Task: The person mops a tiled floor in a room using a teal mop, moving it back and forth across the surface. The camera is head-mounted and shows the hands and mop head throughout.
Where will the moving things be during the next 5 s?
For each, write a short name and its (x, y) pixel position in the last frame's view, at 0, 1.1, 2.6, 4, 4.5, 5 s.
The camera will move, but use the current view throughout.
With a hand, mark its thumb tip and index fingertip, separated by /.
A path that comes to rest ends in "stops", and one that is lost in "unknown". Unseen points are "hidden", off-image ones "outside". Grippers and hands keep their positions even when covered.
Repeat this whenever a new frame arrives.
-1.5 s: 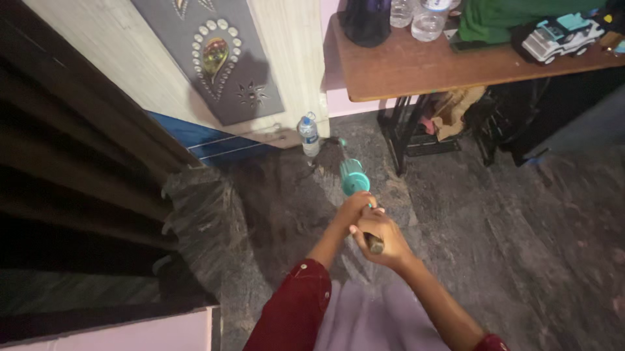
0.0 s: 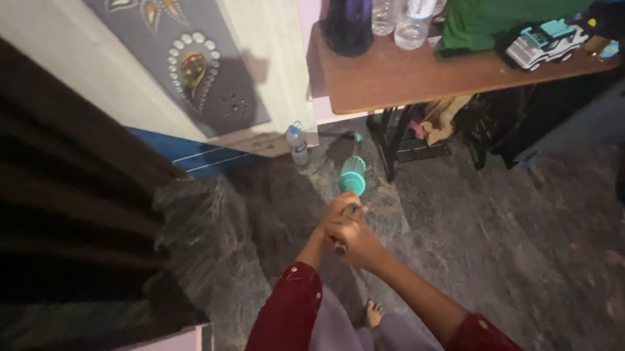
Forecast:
mop with teal wringer: (353, 179) outside outside (478, 259) outside outside
left hand: (366, 209)/(355, 207) outside outside (499, 306)/(479, 300) outside outside
right hand: (337, 244)/(334, 239) outside outside (470, 333)/outside outside outside

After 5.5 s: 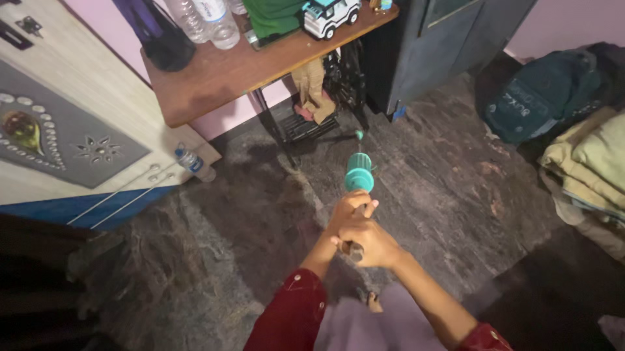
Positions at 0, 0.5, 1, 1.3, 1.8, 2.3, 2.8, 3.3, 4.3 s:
mop with teal wringer: (359, 177) (357, 224) (320, 311) (353, 268) (418, 161) (417, 197) (384, 249) (440, 157) (496, 116)
left hand: (377, 204)/(367, 203) (376, 248)/(367, 248) (348, 327)/(338, 325) (374, 294)/(362, 291) (436, 189)/(427, 189) (435, 230)/(417, 226) (396, 264)/(384, 258) (442, 179)/(425, 183) (492, 163)/(508, 157)
right hand: (335, 244)/(354, 246) (324, 290)/(336, 297) outside (305, 338)/(319, 350) (410, 201)/(422, 210) (384, 248)/(392, 254) (318, 294)/(334, 299) (390, 197)/(398, 201) (459, 159)/(466, 167)

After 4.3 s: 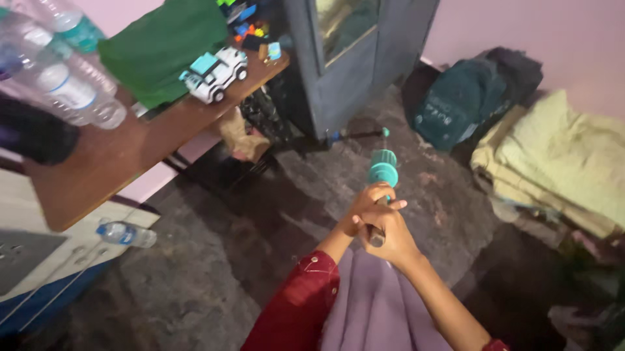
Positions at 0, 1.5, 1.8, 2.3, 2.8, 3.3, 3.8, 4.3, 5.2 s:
mop with teal wringer: (384, 172) (434, 214) (430, 262) outside (327, 328) (328, 231) (320, 336) outside (275, 258)
left hand: (394, 214)/(404, 208) (446, 248)/(435, 239) (448, 295)/(429, 289) outside (400, 347)/(388, 346) (372, 250)/(362, 252) outside/(360, 350) outside (326, 267)/(321, 273)
right hand: (357, 223)/(365, 229) (402, 269)/(411, 277) (398, 309)/(413, 330) outside outside (351, 286)/(373, 298) outside outside (308, 317)/(325, 324)

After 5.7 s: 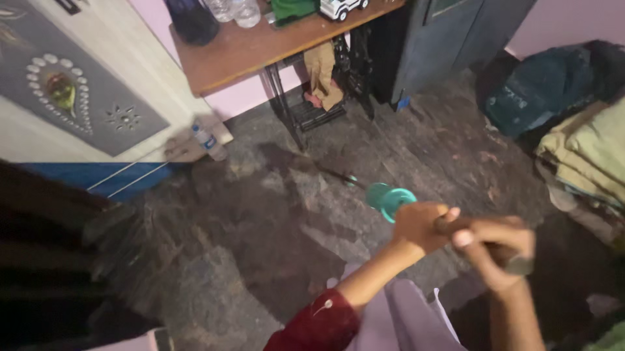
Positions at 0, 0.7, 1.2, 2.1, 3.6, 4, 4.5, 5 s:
mop with teal wringer: (393, 202) (393, 178) (397, 124) (390, 253) (367, 152) (361, 222) (312, 260) (283, 163)
left hand: (463, 215)/(442, 225) (436, 200)/(424, 207) (430, 158)/(417, 160) (477, 271)/(458, 275) (416, 171)/(408, 171) (429, 235)/(420, 234) (380, 260)/(371, 260) (336, 192)/(333, 185)
right hand: (458, 233)/(460, 245) (421, 227)/(433, 233) (416, 165)/(428, 173) (510, 297)/(513, 305) (433, 168)/(427, 178) (452, 243)/(452, 249) (383, 296)/(386, 291) (324, 191)/(331, 192)

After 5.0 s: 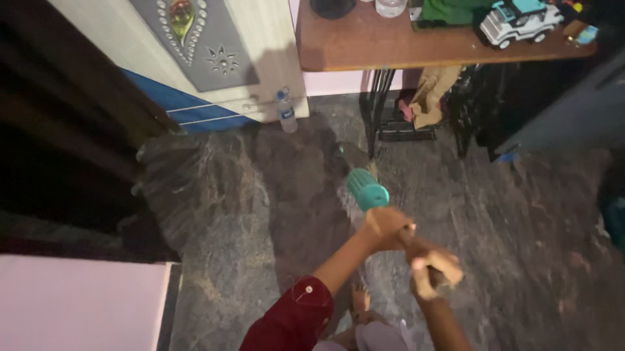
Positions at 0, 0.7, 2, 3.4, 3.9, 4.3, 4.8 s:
mop with teal wringer: (369, 191) (366, 150) (320, 241) (286, 307) (286, 309) (309, 212) (304, 175)
left hand: (407, 242)/(406, 232) (403, 194)/(392, 191) (347, 278)/(340, 274) (340, 347)/(341, 326) (359, 327)/(345, 319) (371, 238)/(358, 239) (350, 210)/(340, 201)
right hand: (414, 258)/(416, 259) (396, 192)/(400, 199) (280, 322)/(309, 334) outside outside (325, 294)/(348, 294) (310, 226)/(332, 233)

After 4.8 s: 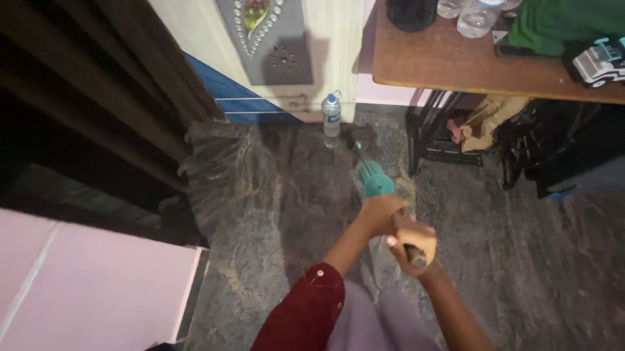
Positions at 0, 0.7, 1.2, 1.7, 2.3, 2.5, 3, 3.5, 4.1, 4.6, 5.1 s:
mop with teal wringer: (376, 182) (294, 334) (267, 272) (269, 162) (274, 157) (268, 182) (223, 281) (215, 240) (181, 146) (191, 177) (210, 280)
left hand: (414, 223)/(403, 213) outside/(351, 342) (329, 294)/(325, 280) (323, 189)/(316, 188) (327, 191)/(318, 188) (327, 210)/(317, 204) (297, 302)/(294, 285) (285, 259)/(283, 253) (238, 172)/(236, 166) (257, 197)/(251, 189) (299, 290)/(299, 276)
right hand: (386, 236)/(406, 246) outside outside/(300, 342) (290, 198)/(310, 208) (304, 193)/(317, 203) (306, 217)/(317, 227) (253, 346)/(262, 345) (267, 280)/(270, 281) (216, 155)/(223, 167) (239, 187)/(236, 183) (297, 303)/(298, 332)

